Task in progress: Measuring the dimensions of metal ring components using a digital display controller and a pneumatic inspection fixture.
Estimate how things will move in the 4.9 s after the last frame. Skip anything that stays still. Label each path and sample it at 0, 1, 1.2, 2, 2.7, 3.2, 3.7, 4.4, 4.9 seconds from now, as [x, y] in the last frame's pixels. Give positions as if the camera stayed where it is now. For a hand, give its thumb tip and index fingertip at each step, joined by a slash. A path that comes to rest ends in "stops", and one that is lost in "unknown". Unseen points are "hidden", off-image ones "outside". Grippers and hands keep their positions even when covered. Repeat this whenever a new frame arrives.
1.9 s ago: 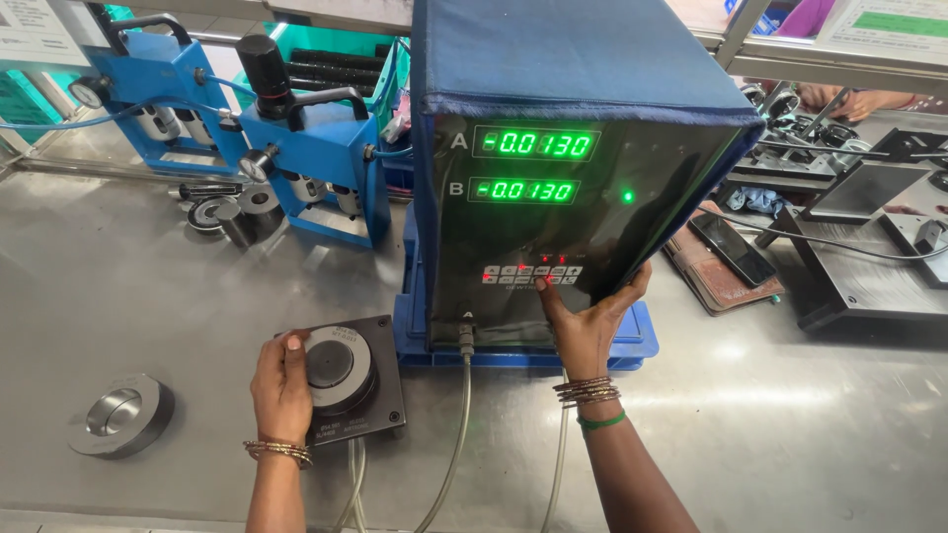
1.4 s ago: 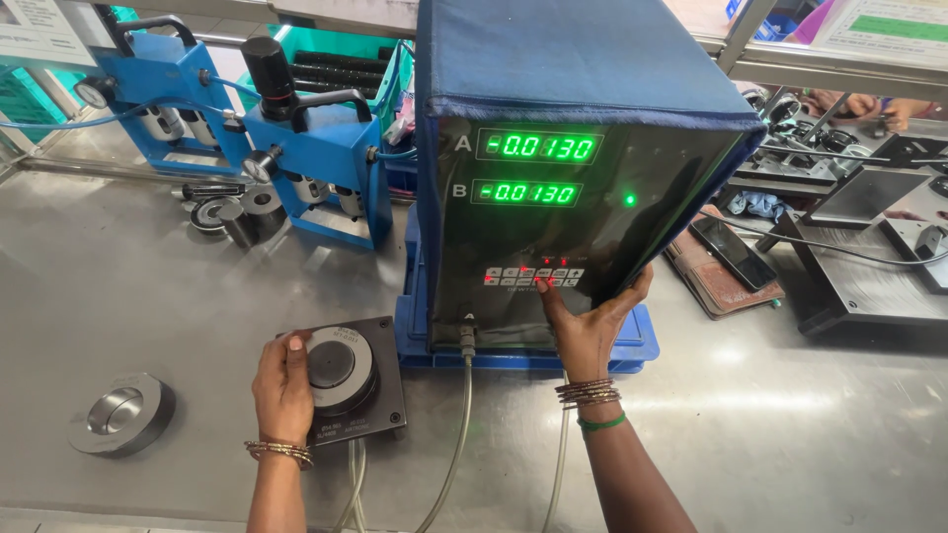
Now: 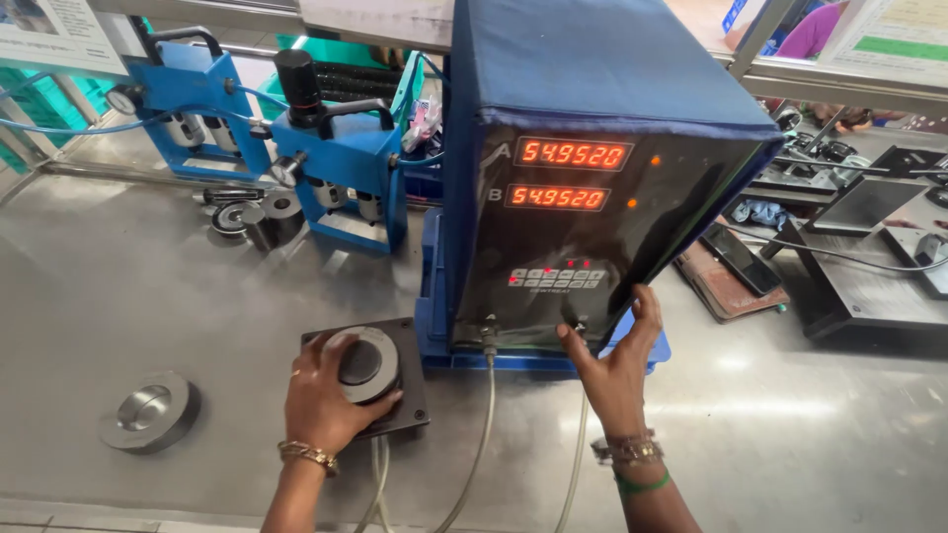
steel master ring: [363, 364] [229, 279] [219, 267] [236, 335] hidden hidden hidden hidden hidden
flat ring gauge with black rim: [234, 218] [234, 218] [234, 218] [258, 159] [88, 129] [88, 129] [149, 158] [77, 189] [77, 189]
double-ended plug gauge: [233, 194] [233, 194] [233, 194] [233, 194] [174, 126] [125, 122] [90, 125] outside outside
thick dark hollow cylinder: [283, 212] [283, 212] [283, 212] [283, 212] [283, 212] [283, 212] [283, 212] [262, 160] [208, 160]
small solid metal cylinder: [259, 228] [259, 228] [259, 228] [259, 228] [259, 228] [269, 192] [279, 193] [273, 199] [300, 210]
left hand: [397, 397]/[353, 332] [255, 298]/[214, 263] [235, 260]/[209, 232] [320, 216]/[325, 175] [259, 191]/[260, 165] [201, 191]/[199, 179] [232, 215]/[235, 194] [284, 209]/[306, 188] [248, 204]/[260, 181]
right hand: [563, 327]/[651, 283] [385, 415]/[405, 378] [353, 386]/[367, 356] [290, 324]/[302, 308] [252, 226]/[290, 194] [291, 227]/[305, 194] [295, 225]/[309, 193] [282, 225]/[294, 196] [298, 227]/[319, 204]

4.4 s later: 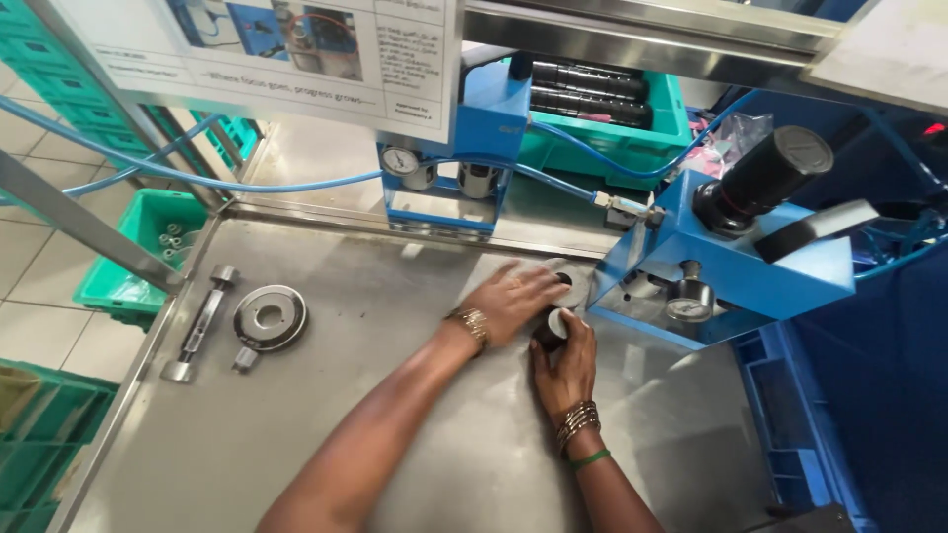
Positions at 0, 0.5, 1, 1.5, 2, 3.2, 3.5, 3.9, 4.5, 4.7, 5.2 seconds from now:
thick dark hollow cylinder: [561, 284] [457, 266] [352, 261] stops
small solid metal cylinder: [552, 327] [577, 332] [509, 334] [445, 336] [363, 315] [356, 330] stops
blue air regulator unit with black knob: [729, 262] [729, 262] [729, 262] [729, 262] [756, 267] [600, 233] [603, 227] [605, 225] [607, 224] stops
left hand: [527, 311]/[559, 283] [470, 298]/[484, 265] [450, 331]/[424, 263] [461, 351]/[460, 307] [379, 337]/[360, 304] [540, 297]/[507, 236] [540, 293]/[504, 236] stops
right hand: [535, 341]/[563, 308] [554, 342]/[589, 314] [500, 347]/[522, 305] [604, 313]/[647, 300] [624, 293]/[641, 292] [584, 300]/[607, 272] [590, 290]/[607, 281] [590, 288]/[608, 277] [593, 291]/[607, 279] [598, 292]/[616, 276] [598, 291]/[615, 278]

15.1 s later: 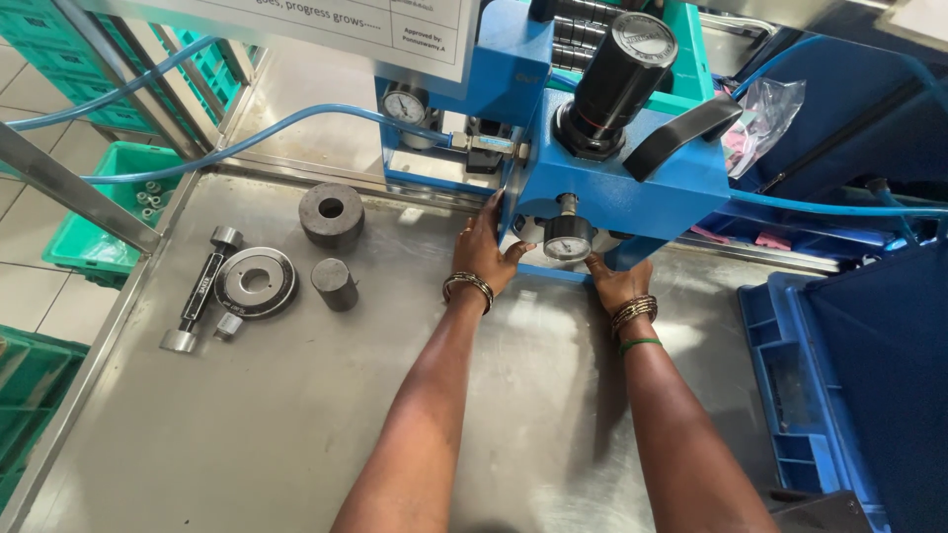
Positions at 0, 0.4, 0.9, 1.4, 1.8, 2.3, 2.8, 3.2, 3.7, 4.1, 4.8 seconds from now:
blue air regulator unit with black knob: [612, 181] [612, 181] [613, 182] [607, 181] [596, 177] [578, 177] [579, 180] [574, 187] stops

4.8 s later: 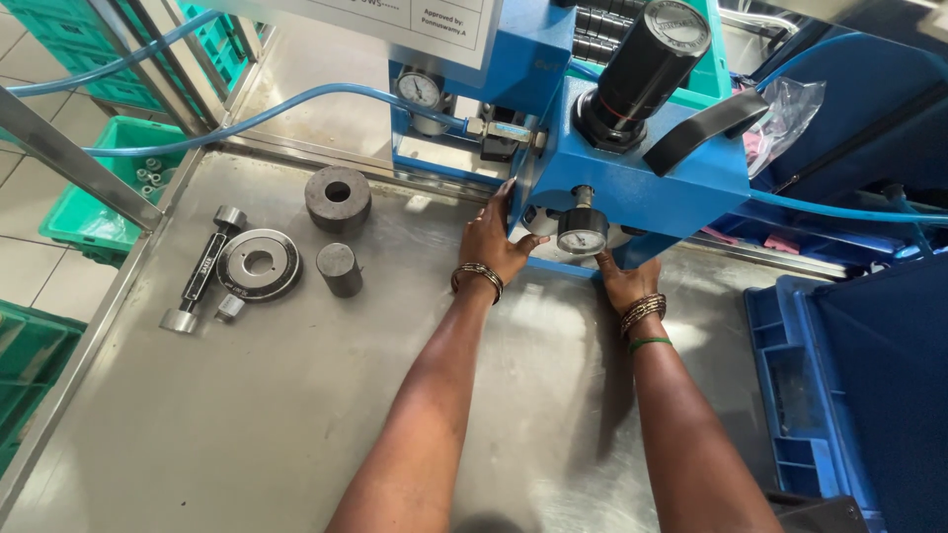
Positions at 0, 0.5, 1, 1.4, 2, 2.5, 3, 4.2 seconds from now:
steel master ring: hidden hidden [536, 523] [536, 523] outside outside outside outside
blue air regulator unit with black knob: [630, 172] [692, 198] outside stops
left hand: [551, 244]/[505, 176] [550, 254]/[508, 189] [509, 306]/[488, 277] [375, 474]/[370, 439] outside outside/[272, 520] [348, 529]/[290, 486] outside/[470, 521]
right hand: [594, 247]/[614, 247] [596, 264]/[611, 260] [573, 329]/[599, 290] outside outside outside outside outside

